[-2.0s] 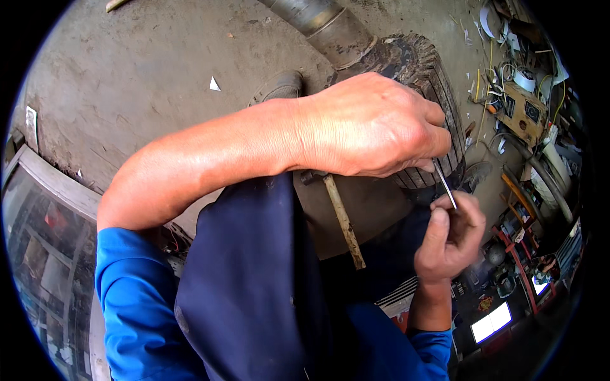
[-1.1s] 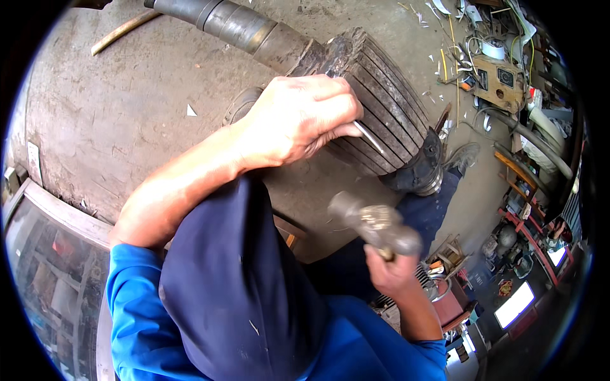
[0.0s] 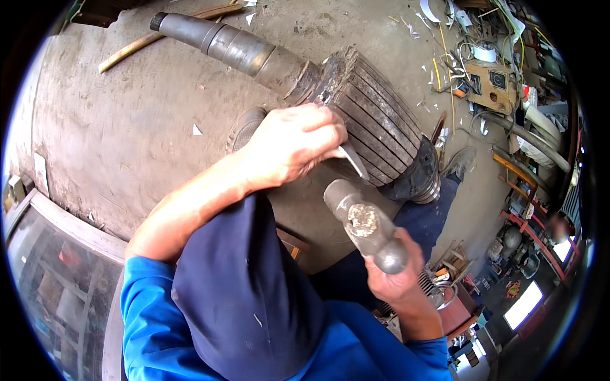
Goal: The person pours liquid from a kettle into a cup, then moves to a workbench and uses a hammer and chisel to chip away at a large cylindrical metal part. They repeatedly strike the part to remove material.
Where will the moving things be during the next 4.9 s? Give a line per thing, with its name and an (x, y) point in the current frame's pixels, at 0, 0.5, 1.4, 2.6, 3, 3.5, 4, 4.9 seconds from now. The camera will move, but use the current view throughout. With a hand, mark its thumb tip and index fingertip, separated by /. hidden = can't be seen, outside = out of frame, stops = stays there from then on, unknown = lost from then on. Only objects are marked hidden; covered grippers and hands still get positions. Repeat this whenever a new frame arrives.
ball-peen hammer with wooden handle: (367, 229) (308, 215) (298, 222) stops
flat serrated steel blade (chisel): (347, 152) (345, 165) (398, 185) (383, 153) (385, 153) (384, 168) (371, 147) (362, 131)
left hand: (338, 157)/(341, 137) (325, 161)/(337, 140) (258, 146)/(257, 141) (269, 145)/(266, 140) (269, 145)/(267, 140) (273, 144)/(274, 137) (275, 145)/(276, 137) (362, 146)/(358, 123)
right hand: (361, 257)/(378, 232) (315, 219)/(320, 198) (410, 199)/(411, 193) (392, 171)/(396, 166) (393, 168)/(395, 162) (396, 186)/(403, 177) (379, 167)/(397, 158) (300, 225)/(316, 202)

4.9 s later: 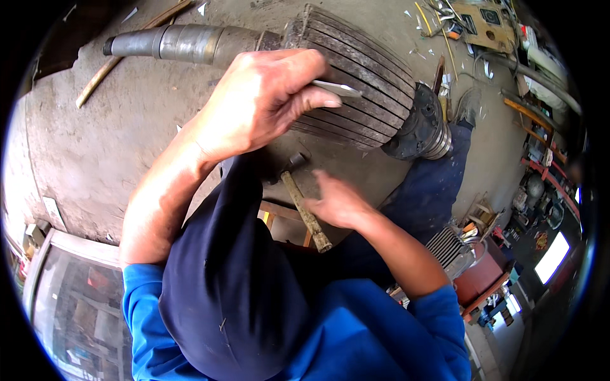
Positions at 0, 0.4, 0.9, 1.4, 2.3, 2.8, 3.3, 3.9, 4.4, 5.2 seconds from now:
ball-peen hammer with wooden handle: (299, 200) (325, 207) (461, 160) (429, 176) (400, 197) (428, 215) (439, 261) (443, 232) (438, 231) (451, 213)
flat serrated steel blade (chisel): (329, 88) (317, 72) (320, 86) (314, 99) (316, 120) (318, 110) (322, 117) (343, 123) (358, 118) (375, 120)
left hand: (332, 105)/(323, 80) (330, 95)/(318, 75) (337, 107)/(313, 90) (330, 114)/(311, 99) (303, 122)/(330, 103) (338, 185)/(336, 172) (337, 167)/(327, 156) (340, 148)/(329, 139) (348, 139)/(339, 131) (362, 134)/(356, 124)
right hand: (303, 202)/(318, 175) (321, 220)/(324, 215) (426, 213)/(449, 149) (409, 218)/(438, 163) (382, 230)/(398, 202) (404, 240)/(411, 225) (407, 253)/(414, 242) (416, 251)/(420, 234) (426, 269)/(439, 209) (450, 261)/(454, 199)

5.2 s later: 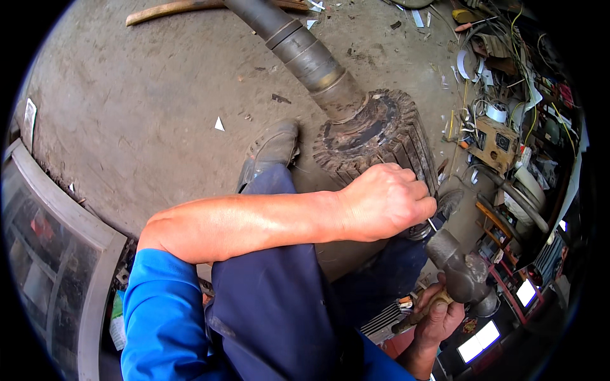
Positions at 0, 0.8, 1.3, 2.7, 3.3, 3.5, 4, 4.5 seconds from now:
ball-peen hammer with wooden handle: (453, 284) (448, 294) (466, 294) (453, 298) (444, 275) (442, 292) (331, 236) (327, 238)
flat serrated steel blade (chisel): (424, 214) (416, 229) (424, 219) (419, 230) (408, 223) (408, 222) (398, 205) (394, 195)
left hand: (409, 219)/(411, 212) (397, 224)/(401, 216) (403, 219)/(404, 212) (400, 223)/(404, 215) (396, 219)/(398, 213) (388, 217)/(396, 209) (366, 174)/(402, 161) (289, 153)/(293, 147)
right hand: (443, 312)/(444, 276) (429, 319)/(434, 280) (451, 311)/(449, 273) (438, 320)/(440, 284) (442, 312)/(439, 277) (426, 312)/(423, 282) (325, 233)/(324, 230) (396, 222)/(414, 206)

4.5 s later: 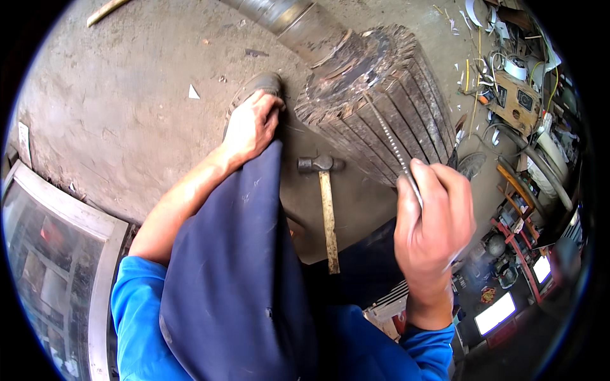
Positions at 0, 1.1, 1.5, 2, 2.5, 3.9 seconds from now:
flat serrated steel blade (chisel): (396, 152) (412, 147) (421, 165) (414, 168) (404, 153) (418, 173)
right hand: (401, 189)/(422, 168) (422, 175)/(426, 173) (426, 184)/(431, 185) (421, 192)/(430, 191) (416, 180)/(422, 180) (423, 194)/(431, 190)

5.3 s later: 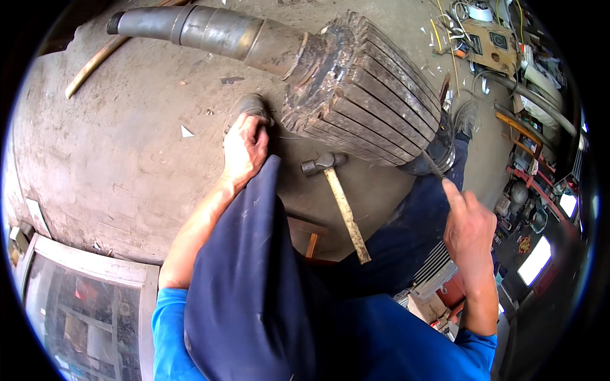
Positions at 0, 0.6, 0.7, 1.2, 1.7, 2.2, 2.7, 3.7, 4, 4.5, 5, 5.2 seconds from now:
ball-peen hammer with wooden handle: (340, 198) (340, 198) (340, 198) (340, 198) (340, 198) (340, 198) (390, 241) (408, 250) (381, 278) (373, 273) (391, 270) (405, 280)
flat serrated steel blade (chisel): (437, 170) (391, 179) (377, 165) (383, 152) (374, 149) (363, 118) (358, 129) (355, 134) (353, 161) (358, 155) (374, 150) (376, 152)
left hand: (261, 128)/(264, 121) (260, 133)/(266, 123) (267, 133)/(275, 120) (278, 142)/(287, 130) (310, 170)/(323, 153) (383, 215)/(379, 200) (367, 226)/(361, 214) (350, 214)/(360, 200) (361, 195)/(367, 183) (371, 194)/(374, 182) (383, 191)/(379, 183) (385, 189)/(384, 179)
right hand: (458, 210)/(448, 187) (383, 212)/(404, 180) (375, 204)/(393, 173) (386, 191)/(393, 161) (377, 184)/(383, 152) (365, 175)/(365, 168) (363, 196)/(364, 183) (393, 262)/(407, 251) (370, 279)/(392, 264) (378, 277)/(386, 259) (387, 278)/(399, 262) (401, 277)/(406, 261)

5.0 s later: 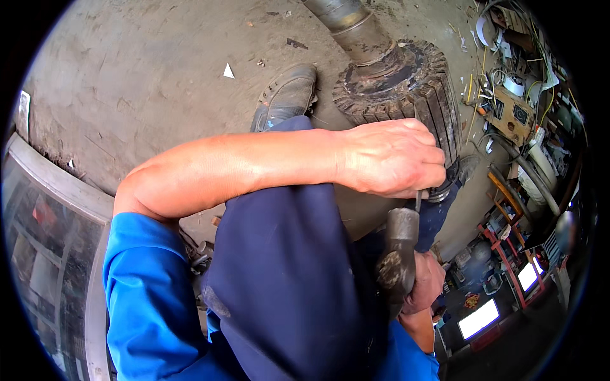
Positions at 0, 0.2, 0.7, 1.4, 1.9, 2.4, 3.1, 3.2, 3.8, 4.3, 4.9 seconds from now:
ball-peen hammer with wooden handle: (398, 265) (401, 278) (430, 280) (456, 278) (479, 266) (492, 248) (506, 252) (496, 232) (488, 240) (467, 275) (436, 274)
flat serrated steel blade (chisel): (418, 157) (419, 159) (424, 161) (437, 182) (440, 178) (448, 179) (455, 182) (451, 182) (449, 182) (455, 195) (425, 156)
left hand: (413, 193)/(415, 185) (414, 192)/(420, 182) (420, 189)/(425, 179) (427, 192)/(431, 173) (430, 187)/(431, 168) (436, 186)/(438, 167) (438, 185)/(443, 168) (436, 184)/(440, 168) (438, 186)/(440, 168) (444, 201)/(445, 181) (424, 199)/(426, 182)
right hand: (386, 274)/(406, 259) (399, 275)/(408, 261) (409, 278)/(427, 259) (416, 276)/(426, 264) (446, 282)/(437, 267) (465, 282)/(457, 243) (488, 284)/(473, 244) (483, 280)/(464, 244) (468, 279)/(446, 258) (438, 286)/(438, 272) (415, 284)/(425, 273)

